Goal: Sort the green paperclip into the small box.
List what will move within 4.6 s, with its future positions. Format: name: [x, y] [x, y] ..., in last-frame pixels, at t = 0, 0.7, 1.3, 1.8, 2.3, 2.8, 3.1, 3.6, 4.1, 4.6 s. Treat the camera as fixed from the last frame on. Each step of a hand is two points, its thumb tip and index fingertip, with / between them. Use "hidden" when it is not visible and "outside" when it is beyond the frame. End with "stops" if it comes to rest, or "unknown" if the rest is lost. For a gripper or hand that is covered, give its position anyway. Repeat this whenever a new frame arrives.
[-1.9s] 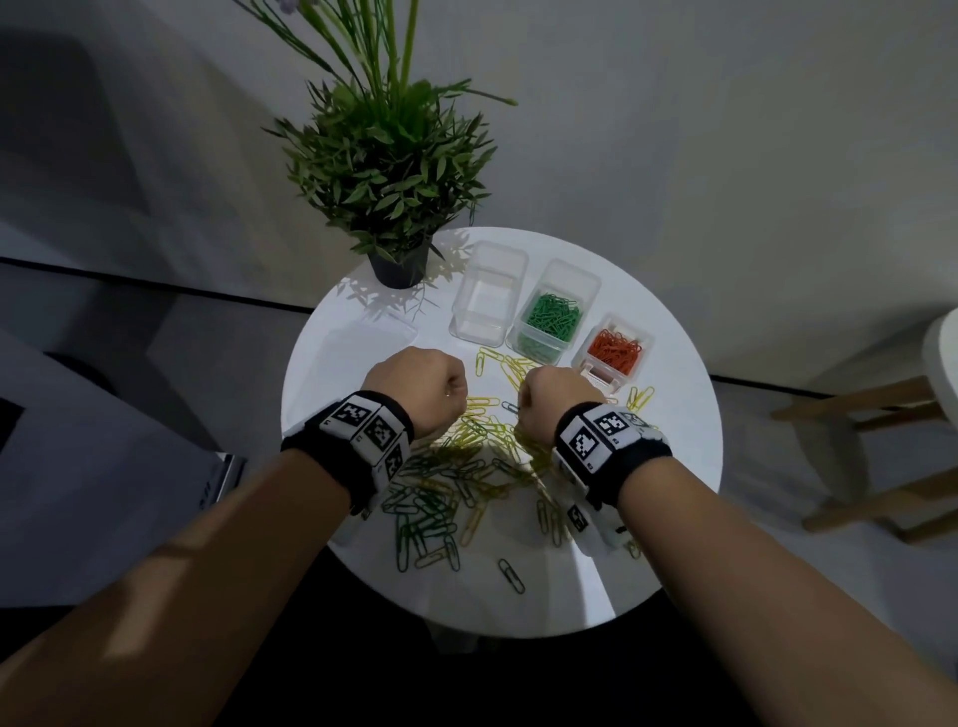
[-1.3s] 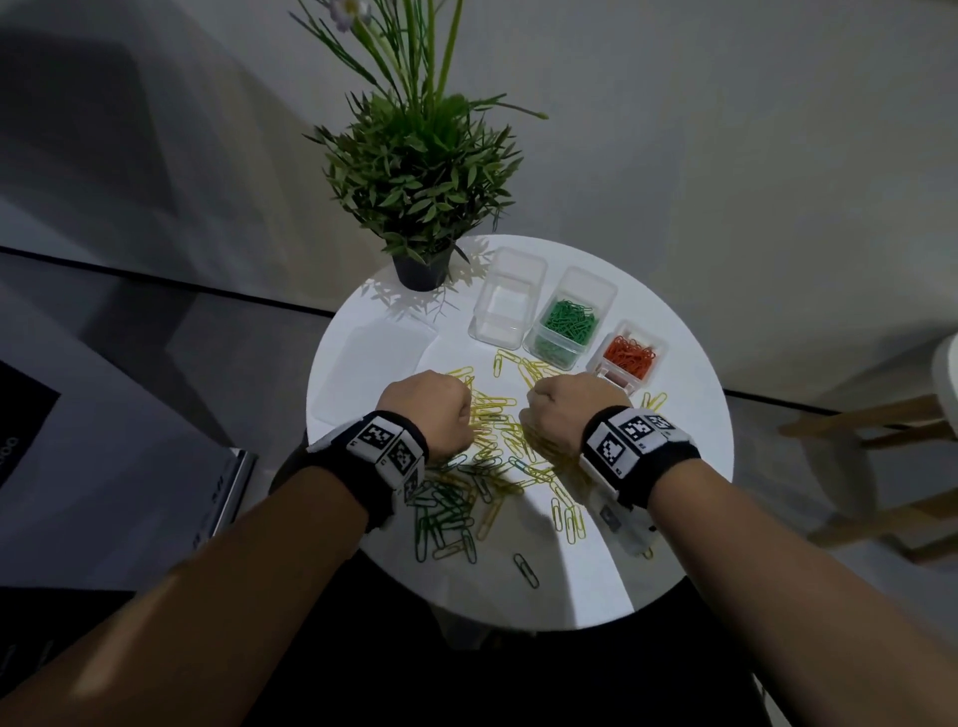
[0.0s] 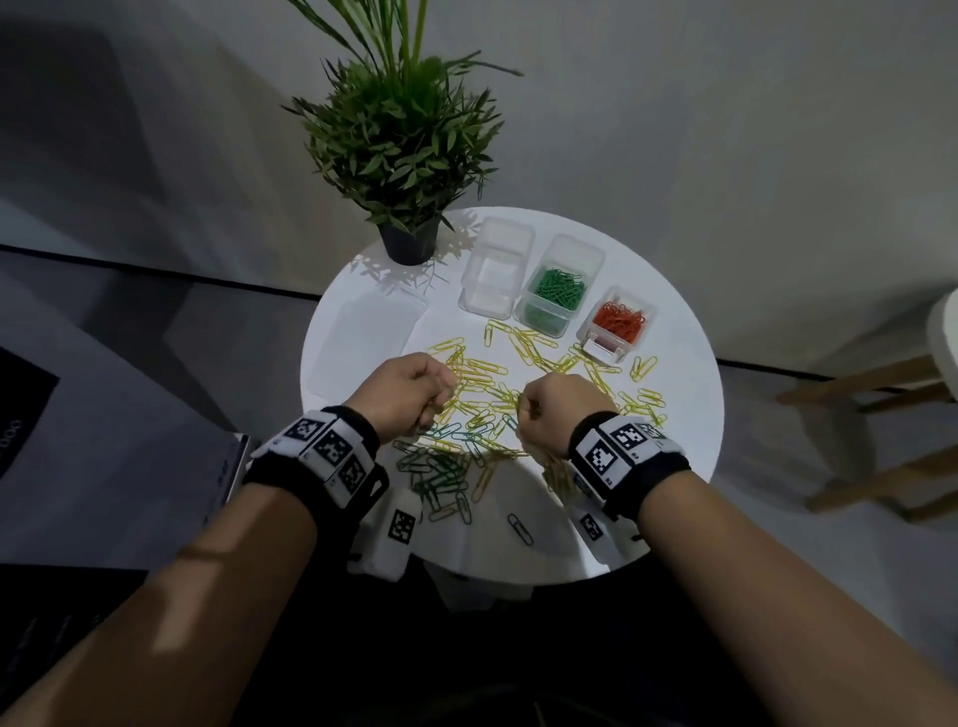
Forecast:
bunch of green paperclips: hidden hidden [424, 417] [417, 429] [409, 440] [402, 452] [416, 449] [433, 416] [502, 313] hidden
bunch of green paperclips: hidden hidden hidden [586, 487] [571, 480] [555, 473] [546, 468] [549, 422] [600, 325] hidden
left hand: [437, 383]/[452, 386] [455, 404]/[452, 407] [435, 394]/[429, 413] [400, 432]/[384, 481] [421, 487]/[412, 497] [410, 453]/[396, 470] [427, 433]/[411, 450] [449, 365]/[449, 402] [524, 286]/[528, 296] [539, 255]/[565, 236]
right hand: [535, 422]/[529, 431] [515, 418]/[523, 422] [548, 389]/[563, 397] [574, 474]/[565, 468] [527, 530]/[532, 529] [527, 487]/[534, 502] [532, 457]/[547, 451] [546, 382]/[513, 392] [607, 270]/[575, 293] [613, 218]/[582, 229]

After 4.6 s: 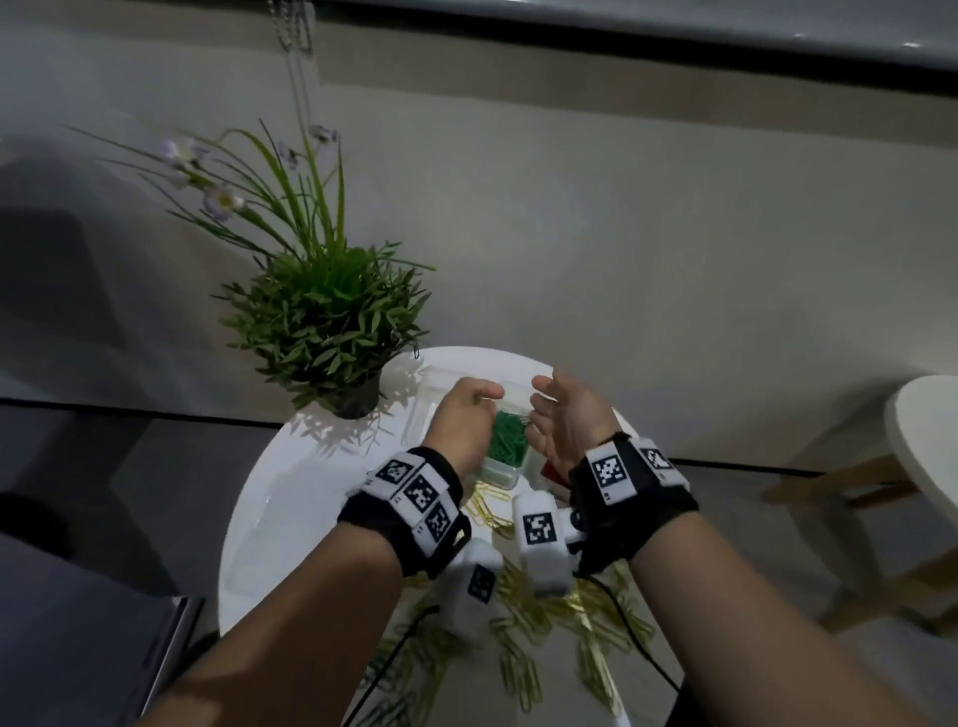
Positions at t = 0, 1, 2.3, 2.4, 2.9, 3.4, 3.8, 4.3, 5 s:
bunch of green paperclips: hidden hidden hidden hidden hidden hidden [446, 551] [424, 588] hidden
left hand: [478, 411]/[501, 393] [318, 602]/[321, 612] [278, 633]/[295, 650] [287, 632]/[306, 648] [346, 649]/[338, 637] [340, 673]/[329, 663] [319, 621]/[315, 642] [326, 594]/[322, 622] [327, 652]/[326, 641]
right hand: [548, 371]/[520, 381] [402, 562]/[369, 555] [396, 575]/[381, 587] [382, 588]/[373, 593] [408, 579]/[396, 576] [402, 606]/[399, 601] [421, 576]/[415, 577] [410, 573]/[404, 569] [400, 604]/[398, 605]

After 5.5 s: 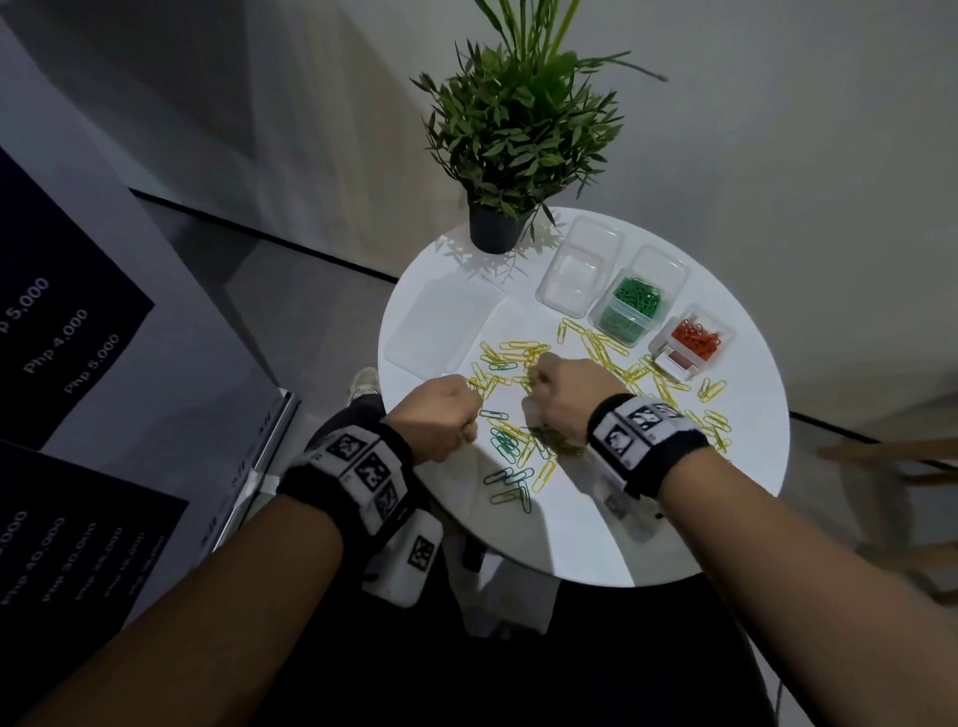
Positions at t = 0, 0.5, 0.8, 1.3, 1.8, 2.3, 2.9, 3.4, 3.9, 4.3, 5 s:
bunch of green paperclips: hidden [588, 405] [597, 405] [612, 406] [628, 408] [615, 412] hidden hidden hidden hidden hidden
left hand: [466, 401]/[468, 413] [482, 400]/[499, 402] [498, 405]/[502, 398] [501, 410]/[491, 410] [518, 398]/[518, 402] [496, 405]/[507, 396] [512, 421]/[507, 426] [490, 401]/[494, 407] [497, 392]/[499, 404] [508, 432]/[508, 425] [490, 423]/[491, 425]
right hand: [534, 385]/[541, 393] [570, 379]/[565, 386] [533, 434]/[542, 425] [555, 427]/[556, 428] [612, 389]/[619, 398] [580, 372]/[592, 401] [561, 421]/[563, 415] [542, 404]/[554, 399] [559, 418]/[568, 422] [556, 416]/[561, 416] [564, 405]/[571, 403]

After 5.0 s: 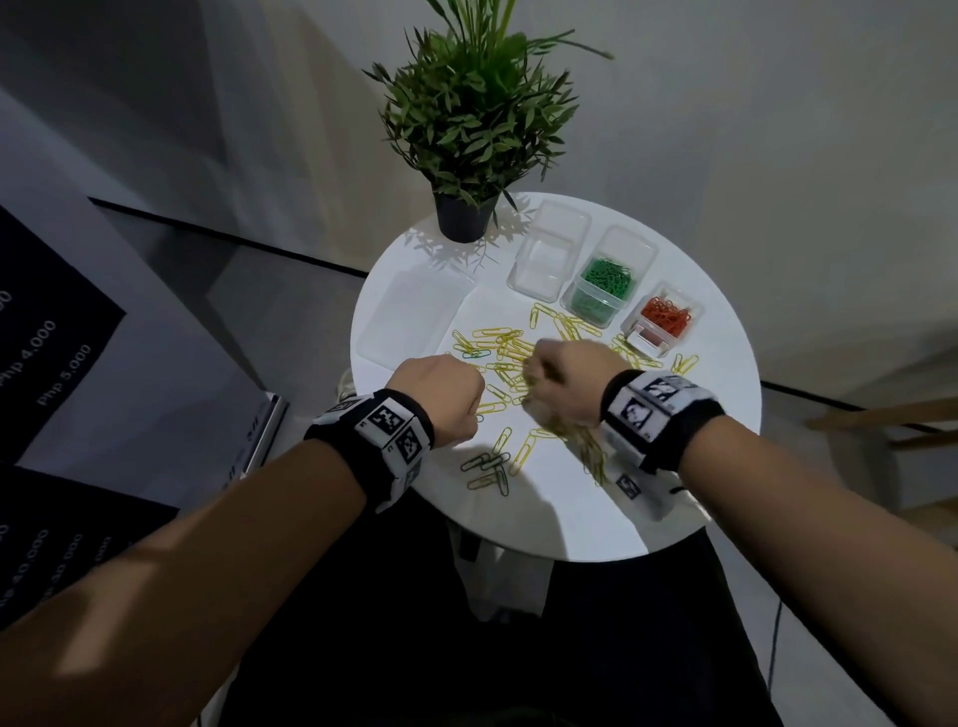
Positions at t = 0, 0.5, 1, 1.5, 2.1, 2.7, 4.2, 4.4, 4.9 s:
bunch of green paperclips: hidden [609, 417] hidden hidden [610, 437] hidden [669, 366] [699, 343] [655, 263]
left hand: [464, 410]/[466, 411] [464, 421]/[459, 419] [454, 417]/[469, 414] [489, 466]/[478, 443] [506, 431]/[505, 436] [594, 364]/[579, 371] [549, 345]/[538, 352] [538, 357]/[537, 367] [595, 253]/[613, 233]
right hand: [537, 387]/[544, 385] [597, 403]/[599, 387] [496, 465]/[511, 462] [527, 453]/[525, 462] [584, 409]/[595, 415] [597, 329]/[606, 353] [645, 342]/[633, 329] [678, 316]/[669, 312] [670, 214]/[649, 236]

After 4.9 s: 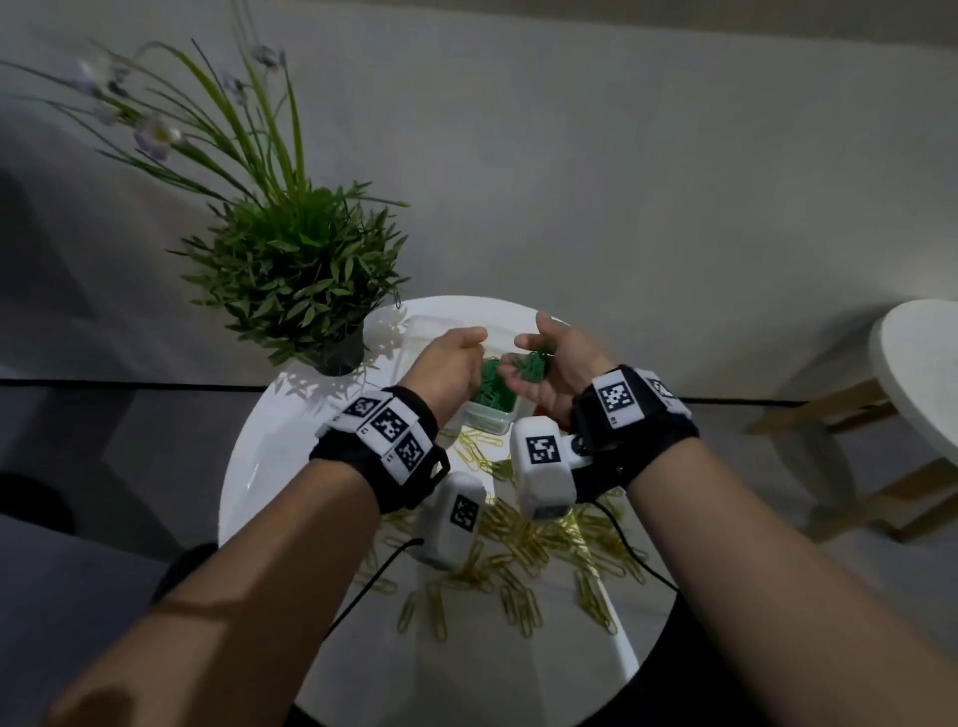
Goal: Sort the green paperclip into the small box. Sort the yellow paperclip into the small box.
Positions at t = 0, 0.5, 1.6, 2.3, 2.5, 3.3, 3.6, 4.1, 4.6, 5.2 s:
single green paperclip: hidden hidden hidden hidden hidden [366, 507] [473, 479] [510, 373] hidden hidden
left hand: [468, 372]/[485, 343] [401, 394]/[418, 386] [380, 490]/[387, 492] [390, 493]/[394, 502] [384, 504]/[387, 509] [361, 489]/[367, 489] [463, 471]/[461, 471] [317, 538]/[330, 555] [351, 621]/[366, 547] [365, 556]/[387, 478]
right hand: [533, 316]/[518, 341] [514, 391]/[505, 390] [514, 470]/[498, 465] [584, 518]/[556, 501] [508, 549]/[470, 499] [564, 559]/[533, 512] [482, 502]/[483, 482] [525, 373]/[511, 368] [592, 507]/[583, 488] [570, 503]/[562, 486]

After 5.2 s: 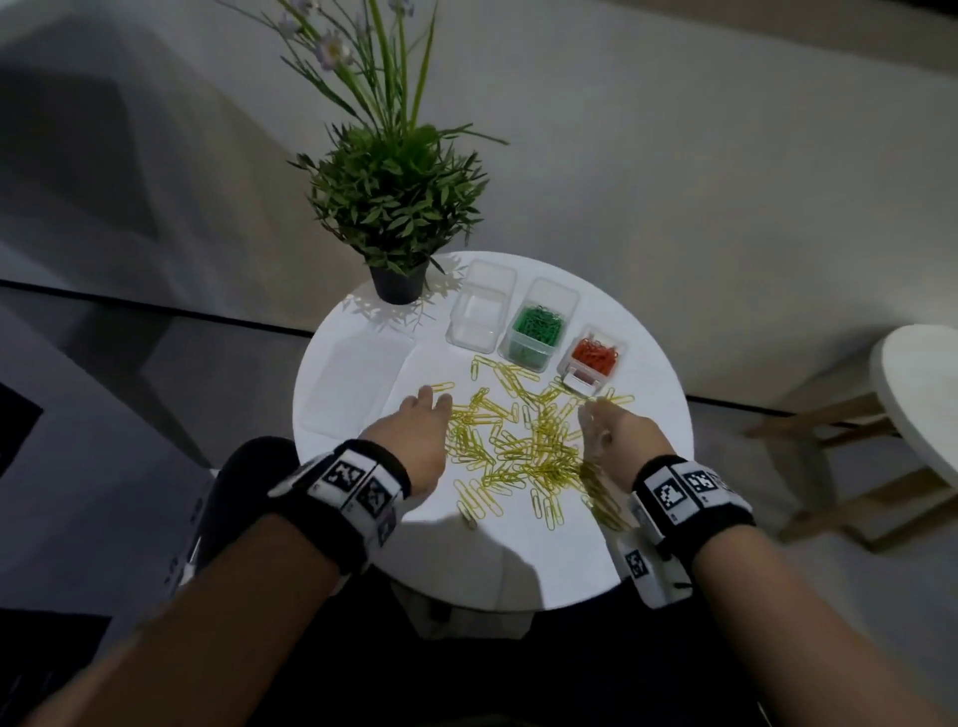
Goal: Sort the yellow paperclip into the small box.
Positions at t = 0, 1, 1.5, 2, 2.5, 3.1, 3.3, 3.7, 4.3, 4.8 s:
empty clear plastic box: [481, 309] [481, 309] [481, 309] [481, 309] [481, 309] [481, 309] [481, 309] [487, 300] [480, 339] [480, 339]
pile of yellow paperclips: [521, 450] [521, 450] [521, 450] [521, 450] [497, 441] stops
left hand: [420, 446]/[442, 389] [489, 418]/[508, 385] [459, 420]/[494, 391] [453, 512]/[431, 423] [426, 429]/[437, 402] [489, 391]/[517, 365] [494, 388]/[517, 358] [460, 345]/[485, 317] [451, 377]/[455, 342] [502, 496]/[483, 395]
right hand: [600, 427]/[591, 418] [546, 451]/[516, 401] [594, 445]/[572, 400] [601, 528]/[608, 471] [550, 412]/[537, 376] [544, 428]/[532, 402] [551, 423]/[523, 395] [528, 329]/[527, 303] [561, 404]/[549, 381] [501, 480]/[501, 399]

